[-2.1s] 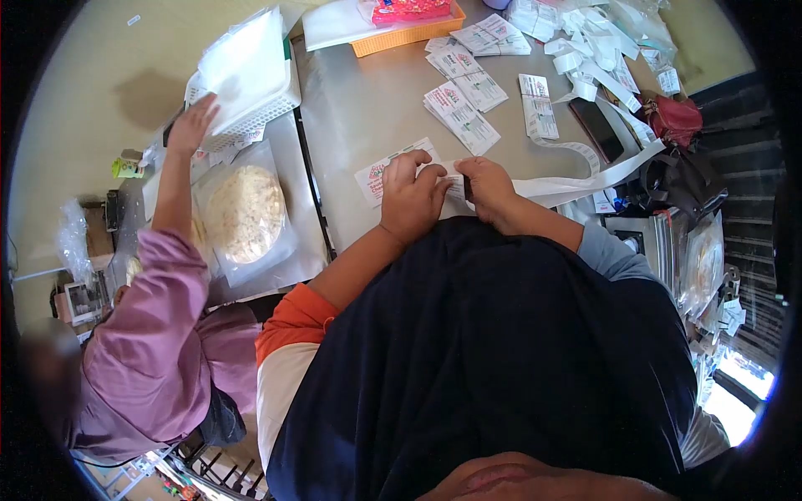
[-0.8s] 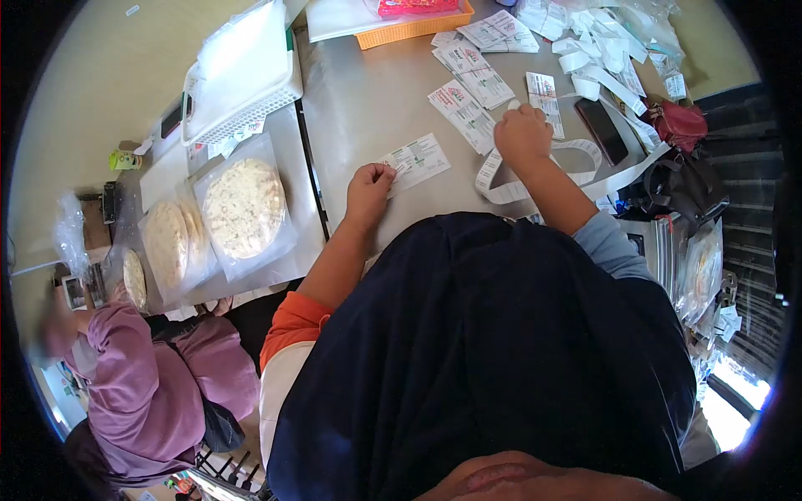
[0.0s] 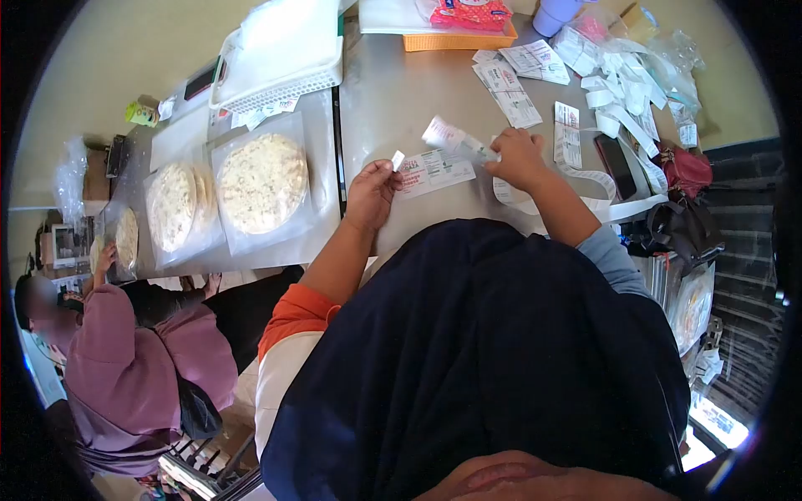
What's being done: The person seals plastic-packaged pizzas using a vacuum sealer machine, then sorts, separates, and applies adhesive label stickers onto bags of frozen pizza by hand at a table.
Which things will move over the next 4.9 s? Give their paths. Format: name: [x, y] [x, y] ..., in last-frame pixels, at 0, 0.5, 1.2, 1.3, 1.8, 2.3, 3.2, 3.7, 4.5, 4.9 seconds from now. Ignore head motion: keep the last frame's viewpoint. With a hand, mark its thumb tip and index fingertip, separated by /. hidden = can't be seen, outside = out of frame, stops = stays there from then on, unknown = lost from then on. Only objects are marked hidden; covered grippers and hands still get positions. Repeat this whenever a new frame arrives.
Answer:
long white sticker backing strip: [511, 198] [533, 181] [534, 178] [533, 179] [539, 180] [538, 160] [532, 161] [521, 168] [524, 171] [530, 172]
stack of printed pizza labels: [457, 140] [439, 164] [438, 163] [438, 164] [439, 165] [442, 166] [426, 168] stops
printed pizza label: hidden hidden hidden hidden hidden [439, 175] [423, 183] [386, 204] [261, 206] [253, 179]
printed pizza label: [434, 173] [434, 173] [434, 173] [434, 173] [434, 173] [434, 173] [434, 173] [458, 219] stops
left hand: [387, 163]/[393, 163] [420, 178]/[418, 180] [433, 191]/[417, 184] [432, 192]/[409, 178] [413, 184]/[406, 161] [417, 178]/[411, 158] [431, 214]/[433, 205] [367, 243]/[362, 237] [267, 230]/[270, 229] [242, 217]/[256, 208]
right hand: [491, 169]/[496, 153] [466, 181]/[462, 179] [464, 182]/[461, 179] [465, 182]/[461, 179] [474, 181]/[469, 176] [490, 187]/[487, 181] [480, 178]/[467, 184] [471, 195]/[463, 201] stops

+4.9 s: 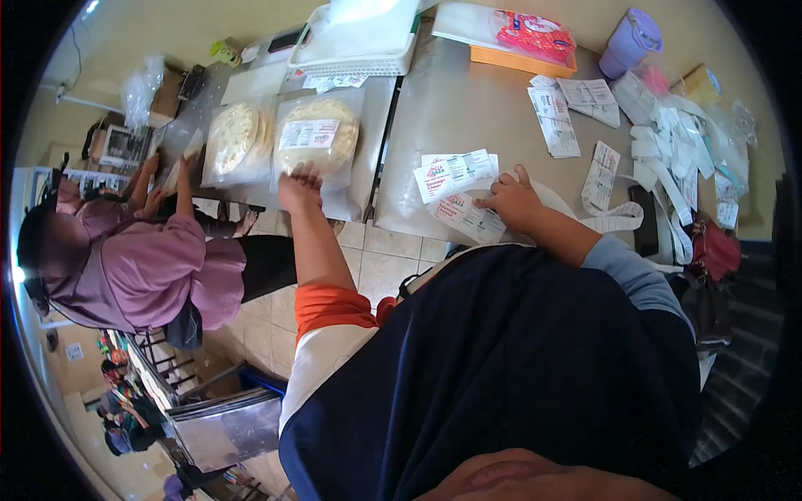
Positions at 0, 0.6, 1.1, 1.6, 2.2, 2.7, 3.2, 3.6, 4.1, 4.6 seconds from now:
long white sticker backing strip: [550, 197] [554, 206] [594, 213] [596, 213] [582, 205] [561, 194] [555, 196] [557, 189] [554, 184] [553, 183]
printed pizza label: [308, 134] [324, 118] [474, 97] [483, 88] stops
pizza in clear plastic bag: [317, 137] [320, 142] [452, 111] [467, 111] stops
left hand: [289, 163]/[303, 159] [297, 113]/[306, 116] [412, 82]/[414, 89] [524, 211]/[523, 193] [506, 206]/[505, 199] [465, 223]/[462, 218] [461, 218]/[443, 192] [459, 229]/[464, 198] [462, 235]/[456, 204] [462, 235]/[454, 203]
right hand: [493, 204]/[479, 205] [500, 207]/[482, 205] [542, 185]/[535, 167] [537, 184]/[532, 170] [528, 187]/[519, 174] [499, 230]/[500, 223] [497, 231]/[499, 216] [508, 218]/[503, 212] [501, 235]/[501, 208] [501, 234]/[499, 207]

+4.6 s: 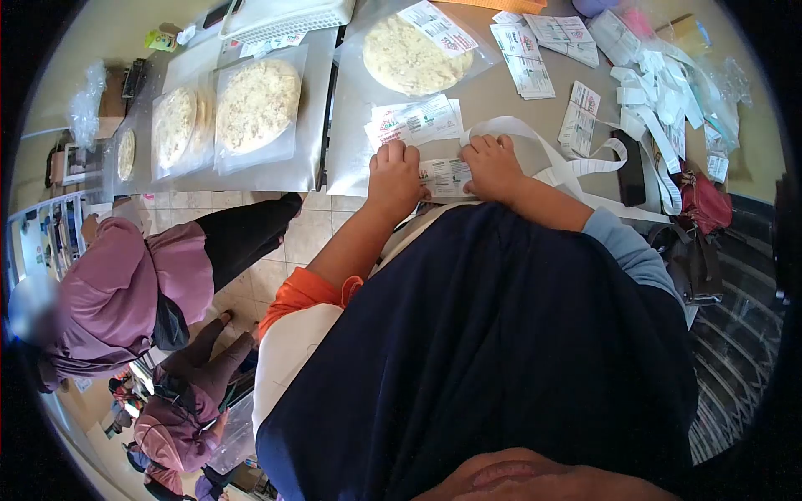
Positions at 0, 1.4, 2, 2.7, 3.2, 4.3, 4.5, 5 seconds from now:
long white sticker backing strip: [526, 128] [522, 133] [532, 135] [542, 137] [545, 141] [533, 127] [555, 130] [537, 132]
printed pizza label: [442, 178] [260, 175] [242, 122] [392, 37] [435, 22] stops
printed pizza label: hidden [447, 171] [447, 171] [447, 171] [447, 171] [447, 171] [447, 171] [456, 156]
pizza in clear plastic bag: [257, 105] [257, 105] [258, 101] [344, 45] [412, 51] stops
left hand: [426, 193]/[413, 158] [269, 190]/[275, 191] [227, 154]/[233, 147] [228, 9]/[242, 4] [417, 126]/[412, 106] [462, 171]/[462, 162] [441, 158]/[435, 154] [451, 171]/[443, 166]
right hand: [471, 188]/[466, 158] [466, 162]/[465, 160] [466, 163]/[467, 161] [469, 161]/[471, 162] [468, 163]/[472, 161] [476, 149]/[468, 126] [504, 131]/[503, 110] [482, 163]/[477, 164]

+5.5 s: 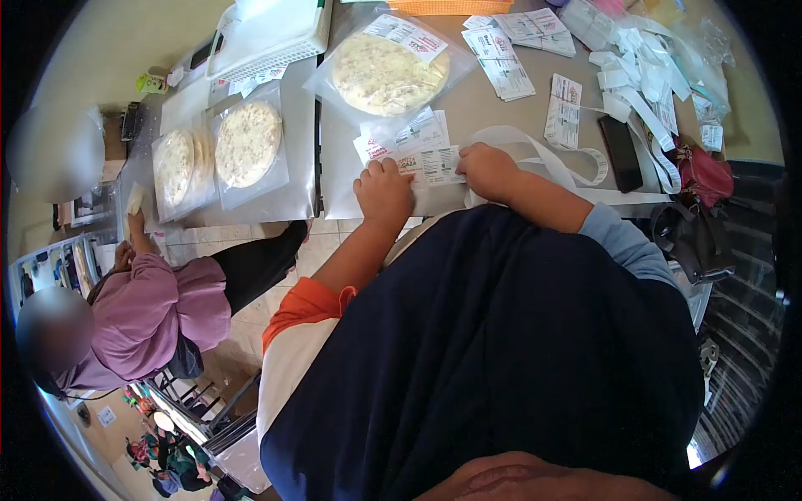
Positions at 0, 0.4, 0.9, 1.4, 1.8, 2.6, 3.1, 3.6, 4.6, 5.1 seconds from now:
long white sticker backing strip: [516, 134] [502, 145] [492, 138] [506, 135] [500, 137] [503, 137] [502, 134] [505, 133] [536, 124] [521, 125]
printed pizza label: [434, 168] [433, 189] [427, 179] [416, 183] [291, 187] [243, 187] [242, 165] [234, 124] [413, 25] [413, 25]
pizza in clear plastic bag: hidden [235, 145] [235, 145] [235, 145] [235, 145] [235, 145] [242, 136] [236, 146] [392, 62] [392, 62]
left hand: [411, 183]/[389, 169] [419, 215]/[402, 181] [418, 210]/[398, 185] [396, 204]/[382, 189] [285, 206]/[286, 197] [247, 191]/[251, 192] [240, 185]/[241, 183] [194, 148]/[204, 144] [462, 157]/[460, 138] [459, 175]/[456, 160]
right hand: [467, 175]/[464, 174] [465, 183]/[459, 183] [451, 174]/[446, 171] [456, 173]/[450, 169] [456, 173]/[450, 168] [458, 176]/[450, 170] [459, 175]/[450, 169] [464, 177]/[452, 161] [494, 134]/[484, 125] [473, 156]/[464, 147]

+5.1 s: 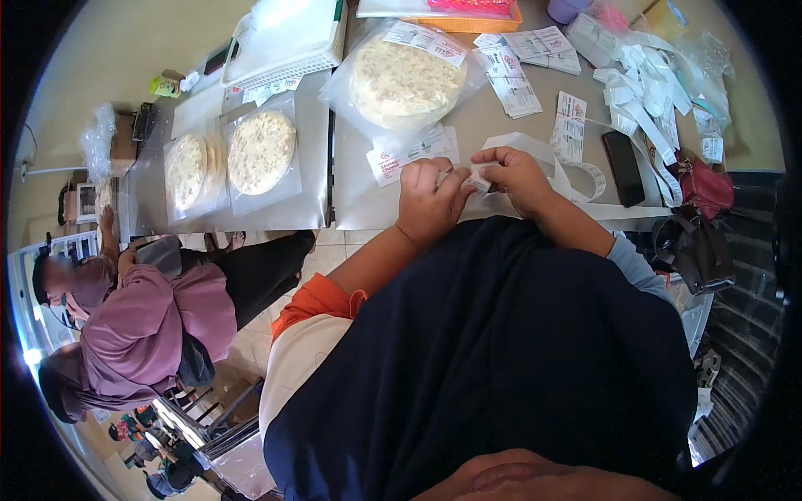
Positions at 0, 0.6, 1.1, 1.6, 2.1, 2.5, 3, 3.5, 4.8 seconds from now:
long white sticker backing strip: [529, 143] [525, 149] [520, 152] [514, 139] [513, 140] [514, 142] [515, 148] [513, 149] [497, 144]
stack of printed pizza labels: [411, 152] [411, 152] [411, 152] [428, 145] [429, 144] [425, 149] [420, 158] [418, 162] [415, 170]
printed pizza label: hidden hidden hidden hidden hidden [418, 155] [416, 174] [417, 178] [312, 230]
left hand: [470, 190]/[468, 175] [452, 204]/[454, 195] [452, 202]/[451, 190] [410, 161]/[405, 162] [421, 158]/[405, 160] [401, 168]/[372, 151] [401, 195]/[383, 182] [392, 184]/[388, 175] [311, 249]/[312, 249]
right hand: [483, 171]/[474, 163] [468, 184]/[459, 176] [463, 181]/[455, 176] [451, 179]/[447, 164] [458, 177]/[449, 170] [461, 178]/[452, 174] [461, 192]/[455, 188] [462, 197]/[454, 190] [457, 191]/[441, 179]

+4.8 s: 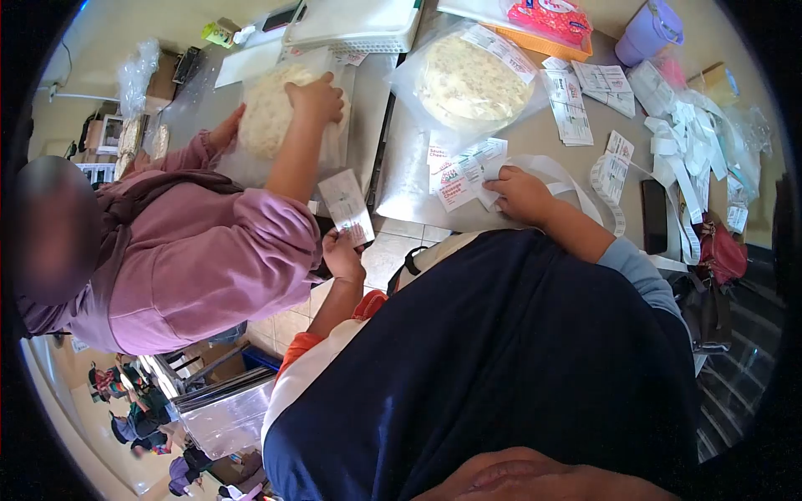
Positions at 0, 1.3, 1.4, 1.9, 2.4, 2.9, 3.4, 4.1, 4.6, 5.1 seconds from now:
printed pizza label: [347, 208] [404, 205] [406, 213] [332, 200] [285, 191] [299, 179] [293, 186] [314, 99] [305, 91] [313, 86]
pizza in clear plastic bag: [278, 110] [278, 110] [278, 110] [278, 110] [278, 110] [278, 110] [278, 110] [278, 110] [221, 166] [267, 142]
left hand: [342, 227]/[343, 227] [384, 220]/[385, 216] [381, 223]/[384, 218] [313, 211]/[313, 205] [290, 211]/[288, 207] [302, 201]/[301, 199] [299, 205]/[298, 204] [300, 122]/[304, 115] [256, 149]/[276, 151] [258, 139]/[266, 145]

